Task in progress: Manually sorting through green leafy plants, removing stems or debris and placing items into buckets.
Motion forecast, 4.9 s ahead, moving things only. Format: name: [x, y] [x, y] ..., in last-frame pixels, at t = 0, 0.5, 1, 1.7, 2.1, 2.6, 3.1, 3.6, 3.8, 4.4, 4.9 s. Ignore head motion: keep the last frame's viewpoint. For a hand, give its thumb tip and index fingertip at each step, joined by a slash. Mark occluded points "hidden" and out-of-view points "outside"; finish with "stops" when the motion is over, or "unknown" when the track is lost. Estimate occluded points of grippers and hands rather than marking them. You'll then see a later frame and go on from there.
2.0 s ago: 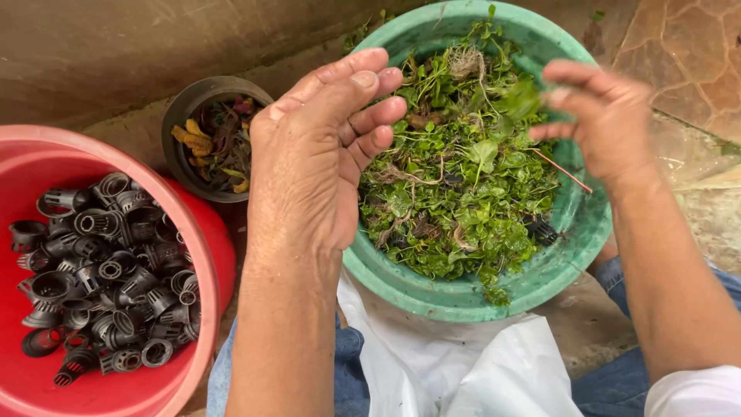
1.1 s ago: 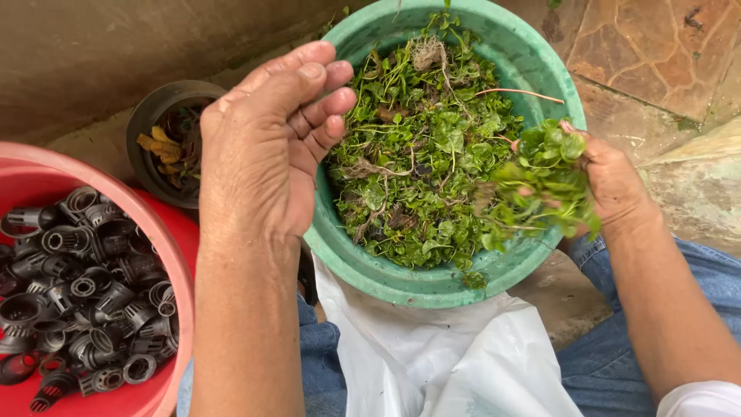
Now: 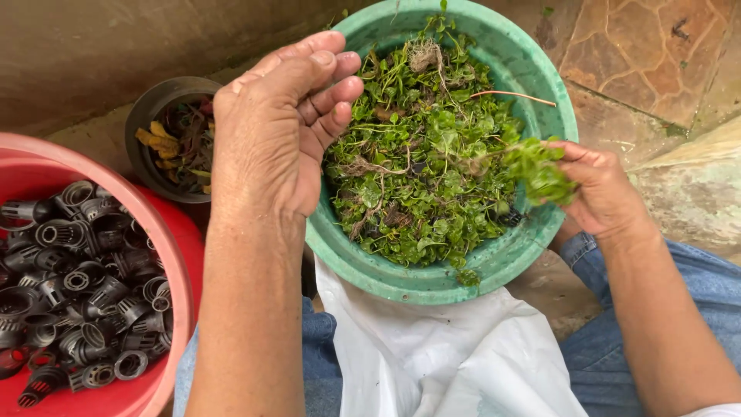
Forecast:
gray-brown fabric wick strip: hidden hidden hidden hidden hidden hidden hidden hidden [496, 178] [508, 158] [522, 163]
long leafy plant with roots: [533, 168] [532, 91] [469, 67] [421, 71] hidden hidden hidden hidden hidden hidden hidden
tangled clump of leafy greens: hidden hidden hidden hidden hidden hidden hidden [475, 157] [490, 161] [525, 148] [538, 150]
left hand: [321, 58]/[331, 42] [401, 93]/[404, 77] [436, 105]/[428, 42] [377, 76]/[376, 57] [357, 69]/[365, 67] [361, 69]/[370, 66] [373, 70]/[380, 64] [363, 56]/[371, 53] [368, 54]/[377, 51] [504, 175]/[497, 152] [517, 185]/[513, 157]
right hand: [553, 166]/[540, 149] [580, 73]/[546, 82] [491, 92]/[498, 48] [448, 79]/[453, 49] [468, 187]/[465, 182] [446, 141]/[449, 123] [507, 72]/[500, 61] [486, 167]/[487, 152] [525, 159]/[519, 141] [533, 145]/[519, 123] [560, 144]/[539, 131]

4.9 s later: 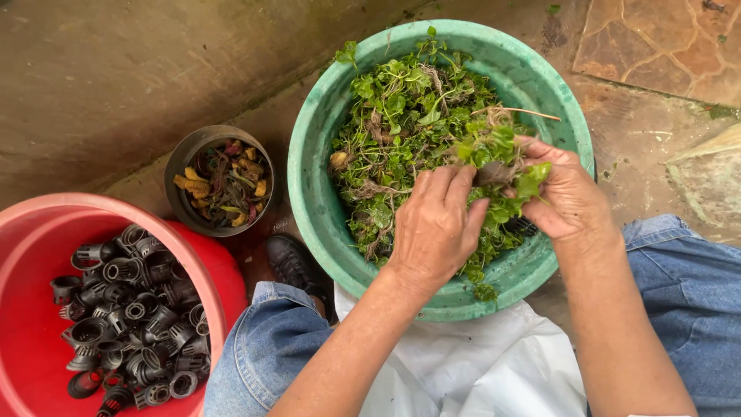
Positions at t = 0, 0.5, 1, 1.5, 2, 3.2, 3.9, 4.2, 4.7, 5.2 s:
gray-brown fabric wick strip: [492, 175] [438, 176] [373, 195] [420, 165] [468, 164] [459, 129] [423, 118] [393, 128] [446, 156] [463, 187]
tangled clump of leafy greens: [501, 162] [512, 164] [440, 94] [388, 94] hidden hidden hidden hidden hidden hidden
left hand: [482, 199]/[472, 172] [427, 209]/[426, 209] [378, 177]/[385, 164] [410, 175]/[419, 165] [465, 173]/[466, 110] [451, 130]/[454, 127] [406, 106]/[408, 90] [388, 135]/[379, 81] [441, 177]/[429, 124] [453, 194]/[472, 150]
right hand: [534, 152]/[514, 140] [532, 160]/[524, 140] [465, 101]/[450, 84] [434, 179]/[414, 156] [498, 173]/[500, 155] [530, 134]/[529, 100] [489, 177]/[483, 178] [495, 203]/[487, 191] [460, 148]/[474, 123] [561, 91]/[556, 89]

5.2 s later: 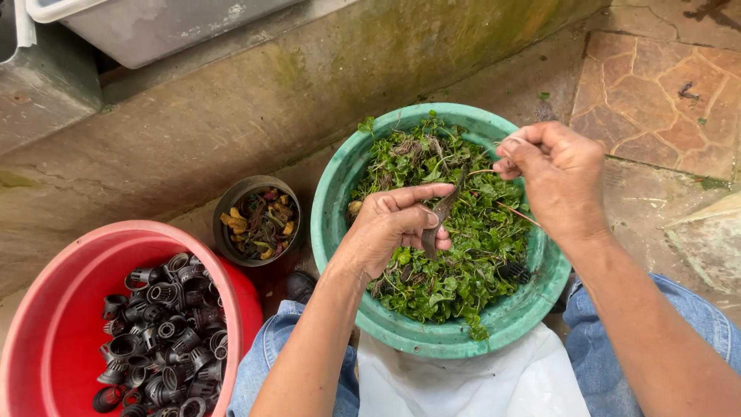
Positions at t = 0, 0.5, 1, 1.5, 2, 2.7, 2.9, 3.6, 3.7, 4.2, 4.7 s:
black plastic net cup: hidden hidden hidden hidden hidden [415, 235] [415, 235] [419, 233] [416, 235] [412, 227] [397, 225]
gray-brown fabric wick strip: [441, 214] [451, 218] [443, 231] [401, 221] [324, 213] hidden hidden hidden hidden hidden hidden
left hand: [431, 217]/[448, 188] [443, 217]/[457, 200] [451, 222]/[452, 211] [396, 218]/[399, 211] [315, 195]/[315, 192] [300, 174]/[295, 157] [319, 186]/[318, 171] [351, 180]/[353, 170] [366, 178]/[367, 167] [384, 208]/[379, 204] [390, 219]/[387, 213]
right hand: [507, 146]/[505, 145] [475, 177]/[472, 183] [478, 191]/[471, 181] [432, 226]/[418, 195] [441, 204]/[432, 201] [437, 150]/[434, 144] [442, 232]/[440, 222] [442, 238]/[455, 241] [447, 233]/[452, 232] [462, 237]/[449, 226] [453, 228]/[450, 217]

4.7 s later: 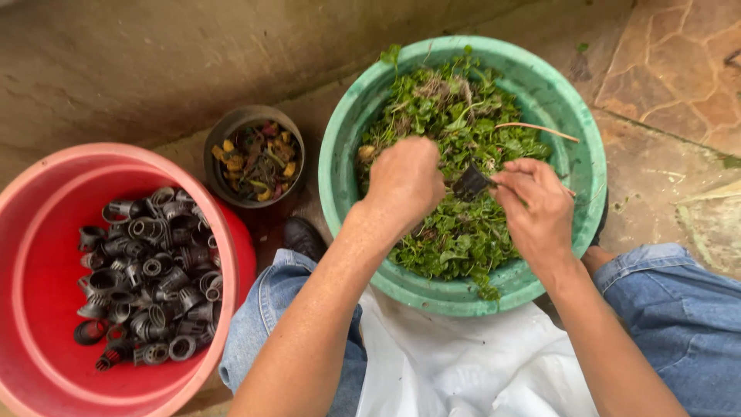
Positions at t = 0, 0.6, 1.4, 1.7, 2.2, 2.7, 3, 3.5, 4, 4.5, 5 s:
black plastic net cup: [471, 183] [677, 228] outside [620, 240] [659, 238] [587, 213] [576, 202] [663, 235] [660, 219] [714, 232] [612, 190]
leafy seedling with tangled roots: hidden [540, 232] [553, 246] [535, 253] [568, 227] [570, 233] [539, 234] hidden hidden hidden hidden
left hand: [427, 175]/[424, 167] [512, 237]/[547, 189] [567, 169]/[568, 187] [554, 230]/[525, 226] [530, 211]/[518, 198] [495, 229]/[509, 179] [463, 207]/[494, 171] [515, 228]/[520, 201] [521, 190]/[512, 195] [538, 188]/[533, 207] [520, 154]/[515, 172]
right hand: [495, 191]/[495, 178] [578, 223]/[579, 206] [574, 228]/[561, 195] [545, 228]/[538, 214] [596, 218]/[590, 201] [618, 224]/[603, 211] [561, 227]/[557, 214] [527, 246]/[535, 217] [622, 232]/[621, 219] [575, 211]/[578, 193] [587, 224]/[590, 222]

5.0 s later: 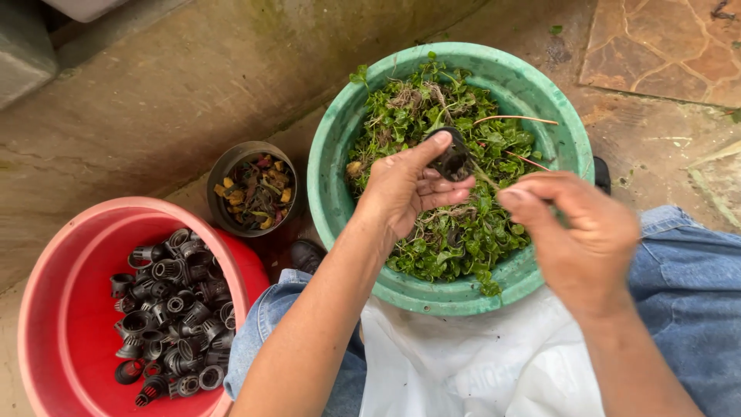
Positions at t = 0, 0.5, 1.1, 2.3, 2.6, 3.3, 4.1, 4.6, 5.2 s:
black plastic net cup: [449, 154] [453, 154] [478, 163] [558, 159] [530, 178] hidden hidden hidden hidden
gray-brown fabric wick strip: hidden hidden hidden hidden hidden hidden hidden [441, 177] [461, 176]
left hand: [448, 138]/[455, 156] [442, 133]/[452, 162] [467, 162]/[462, 174] [419, 146]/[409, 141] [415, 184]/[409, 170] [319, 123]/[333, 140] [368, 146]/[373, 149] [379, 154]/[382, 156] [433, 174]/[434, 192]
right hand: [510, 194]/[513, 191] [495, 182]/[490, 170] [500, 185]/[496, 194] [549, 175]/[578, 133] [524, 182]/[549, 171] [467, 202]/[461, 197] [472, 219]/[460, 210] [462, 206]/[460, 202] [474, 173]/[470, 170]

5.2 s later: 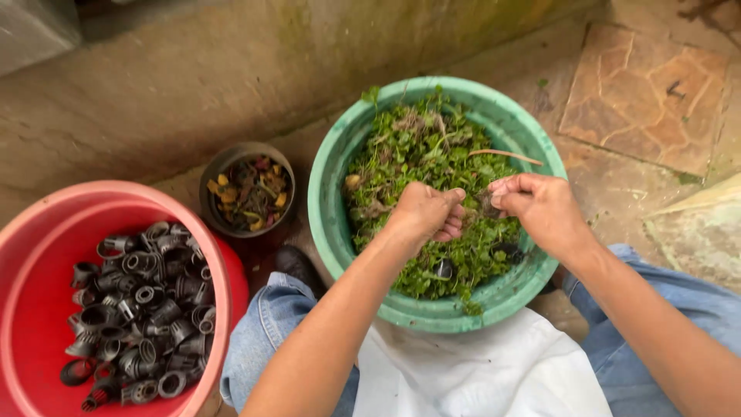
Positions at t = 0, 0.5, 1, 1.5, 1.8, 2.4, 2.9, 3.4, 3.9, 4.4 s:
gray-brown fabric wick strip: [486, 203] [479, 168] [475, 157] [480, 146] [494, 170] [489, 165] [475, 145] [444, 128] [480, 144] [448, 132]
left hand: [462, 197]/[459, 214] [467, 152]/[475, 155] [464, 164]/[463, 161] [476, 179]/[459, 145] [489, 185]/[485, 167] [479, 174]/[479, 170] [441, 138]/[438, 135] [419, 124]/[415, 118] [480, 165]/[473, 137] [432, 130]/[427, 113]
right hand: [499, 201]/[496, 198] [517, 202]/[518, 180] [508, 190]/[500, 182] [520, 185]/[508, 174] [520, 187]/[510, 178] [528, 163]/[526, 164] [559, 147]/[553, 148] [555, 155]/[553, 135] [497, 175]/[500, 173] [566, 145]/[567, 144]

